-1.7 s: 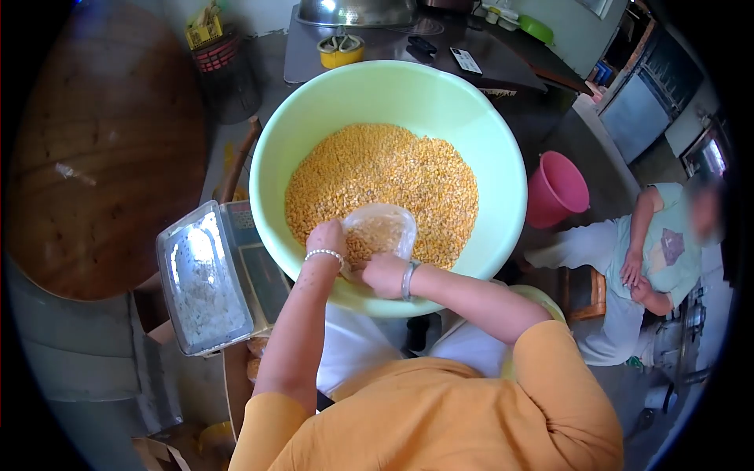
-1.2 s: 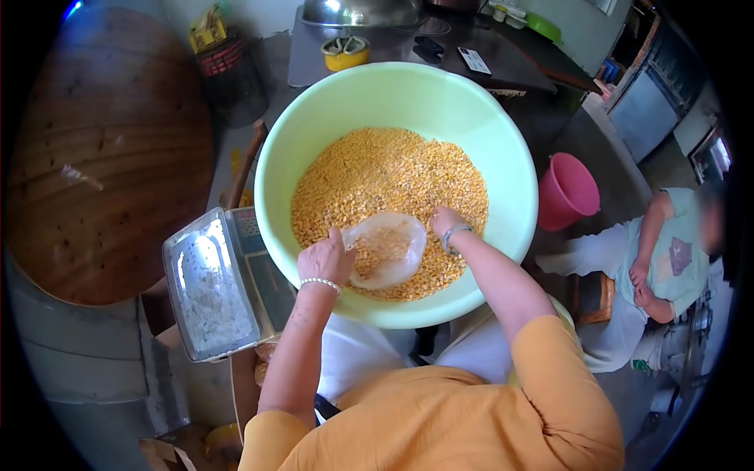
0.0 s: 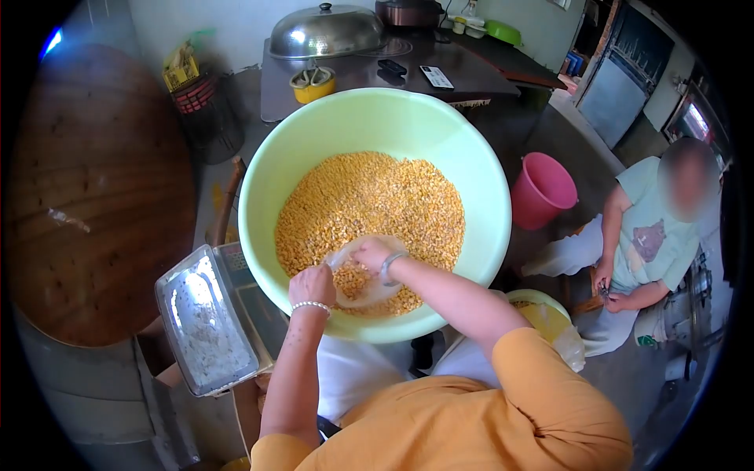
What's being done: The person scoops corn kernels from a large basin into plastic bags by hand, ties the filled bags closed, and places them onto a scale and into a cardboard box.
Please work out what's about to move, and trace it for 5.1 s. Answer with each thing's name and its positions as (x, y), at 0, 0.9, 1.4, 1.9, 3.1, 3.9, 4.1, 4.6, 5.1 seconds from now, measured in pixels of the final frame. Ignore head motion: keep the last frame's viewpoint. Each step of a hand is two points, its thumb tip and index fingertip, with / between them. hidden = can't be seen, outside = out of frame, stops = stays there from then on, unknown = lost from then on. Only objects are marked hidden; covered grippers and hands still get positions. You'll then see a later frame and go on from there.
clear plastic bag: (359, 277) (371, 270) (370, 271) (370, 271) (374, 262) (384, 263) (379, 263) stops
left hand: (323, 280)/(323, 280) (341, 277)/(327, 278) (340, 279)/(326, 279) (340, 279)/(326, 279) (347, 279)/(328, 262) (359, 275)/(350, 256) (354, 281)/(336, 266) (347, 281)/(329, 275) (349, 280)/(330, 278)
right hand: (349, 255)/(351, 263) (412, 255)/(414, 254) (409, 262)/(413, 263) (406, 254)/(408, 258) (422, 225)/(418, 229) (412, 251)/(415, 253) (407, 258)/(409, 260) (400, 265)/(406, 266) (389, 226)/(393, 239)

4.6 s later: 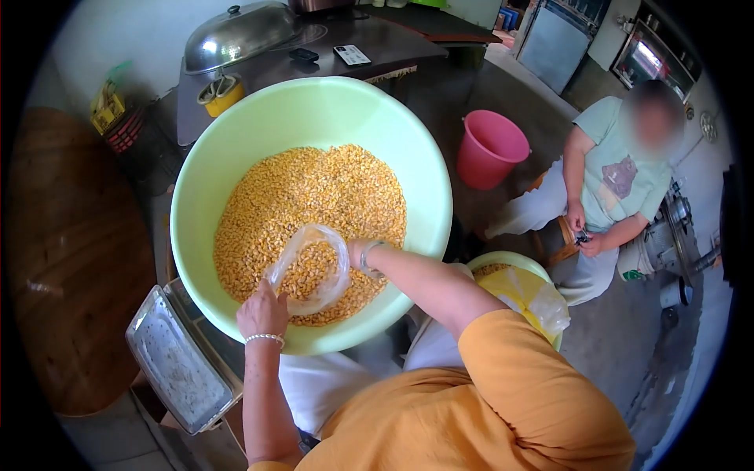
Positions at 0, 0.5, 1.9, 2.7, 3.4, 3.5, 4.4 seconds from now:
left hand: (285, 295)/(266, 291) (287, 293)/(268, 294) (287, 297)/(271, 293) (288, 298)/(271, 295) (284, 297)/(270, 296) (279, 297)/(271, 298) (264, 296)/(264, 292)
right hand: (343, 262)/(351, 260) (313, 228)/(320, 240) (344, 267)/(351, 263) (341, 268)/(345, 265) (341, 272)/(347, 267) (341, 265)/(348, 263) (282, 275)/(280, 277)

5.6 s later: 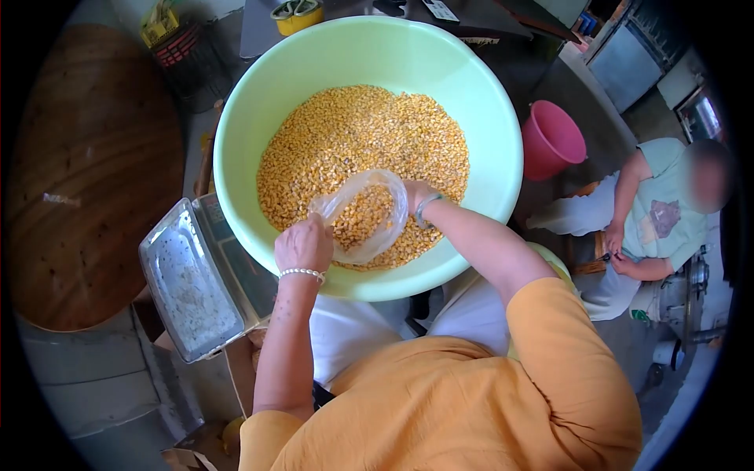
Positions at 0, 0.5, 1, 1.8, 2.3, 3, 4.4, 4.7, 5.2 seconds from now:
left hand: (325, 230)/(315, 231) (328, 230)/(315, 232) (316, 231)/(315, 232) (318, 229)/(314, 233) (333, 231)/(314, 230) (332, 222)/(318, 209) (354, 257)/(340, 262) (364, 253)/(347, 245) (338, 222)/(329, 205)
right hand: (393, 198)/(401, 198) (394, 195)/(402, 198) (349, 202)/(358, 213) (387, 224)/(382, 231) (392, 172)/(388, 170) (404, 201)/(410, 200) (339, 185)/(325, 185) (388, 150)/(377, 157) (400, 200)/(403, 197)

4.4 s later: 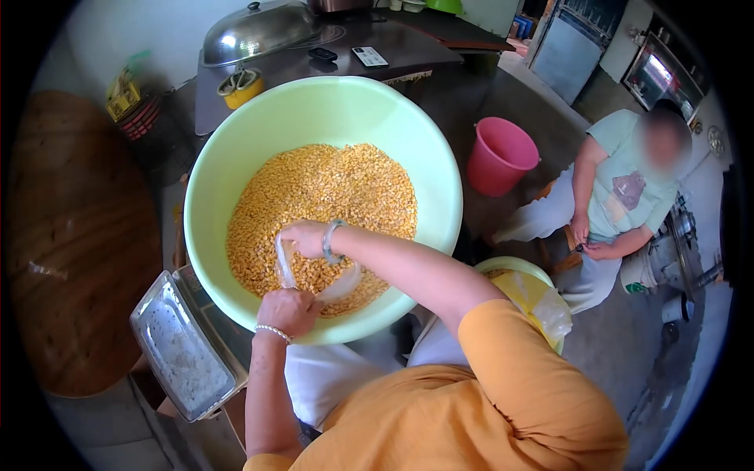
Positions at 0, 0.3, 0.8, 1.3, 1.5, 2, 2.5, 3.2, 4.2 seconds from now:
left hand: (317, 305)/(306, 311) (324, 301)/(309, 296) (296, 277)/(285, 263) (304, 282)/(294, 279) (306, 285)/(299, 283) (311, 288)/(304, 278) (306, 282)/(295, 288) (286, 288)/(284, 278) (296, 286)/(279, 269)
right hand: (294, 244)/(282, 246) (330, 206)/(321, 213) (355, 247)/(358, 244) (360, 262)/(364, 258) (360, 259)/(366, 256) (359, 248)/(366, 246) (358, 246)/(366, 244) (329, 208)/(337, 217) (333, 254)/(325, 260)

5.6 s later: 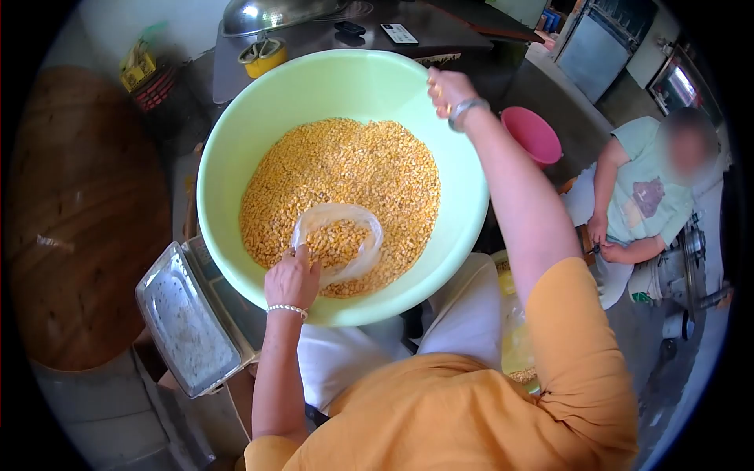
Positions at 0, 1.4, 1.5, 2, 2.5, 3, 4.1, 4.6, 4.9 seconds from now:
left hand: (315, 266)/(302, 257) (306, 266)/(301, 242) (310, 267)/(301, 244) (317, 267)/(306, 245) (315, 267)/(307, 249) (306, 266)/(303, 259) stops
right hand: (428, 73)/(429, 86) (381, 189)/(381, 191) (390, 208)/(393, 208) (373, 240)/(383, 232) (371, 203)/(378, 209) (309, 239)/(314, 244) (364, 249)/(375, 236) (368, 246)/(376, 235) (383, 220)/(392, 218)

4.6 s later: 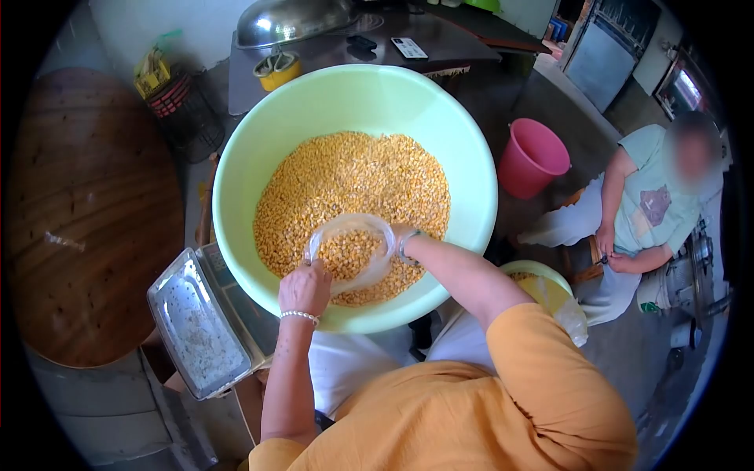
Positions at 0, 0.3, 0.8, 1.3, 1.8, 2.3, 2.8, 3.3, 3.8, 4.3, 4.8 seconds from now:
left hand: (326, 275)/(316, 275) (326, 273)/(317, 273) (323, 271)/(316, 258) (314, 274)/(315, 254) (321, 276)/(316, 261) (327, 275)/(319, 263) (312, 273)/(311, 259) (308, 273)/(309, 261) (303, 267)/(299, 247) (312, 287)/(272, 239) (300, 235)/(305, 236)
right hand: (379, 257)/(387, 246) (394, 231)/(403, 230) (324, 244)/(332, 248) (354, 233)/(345, 239) (386, 203)/(386, 205) (382, 253)/(389, 251) (388, 215)/(399, 226) (339, 231)/(342, 219) (385, 229)/(390, 238) (399, 209)/(388, 208) (392, 193)/(380, 189)

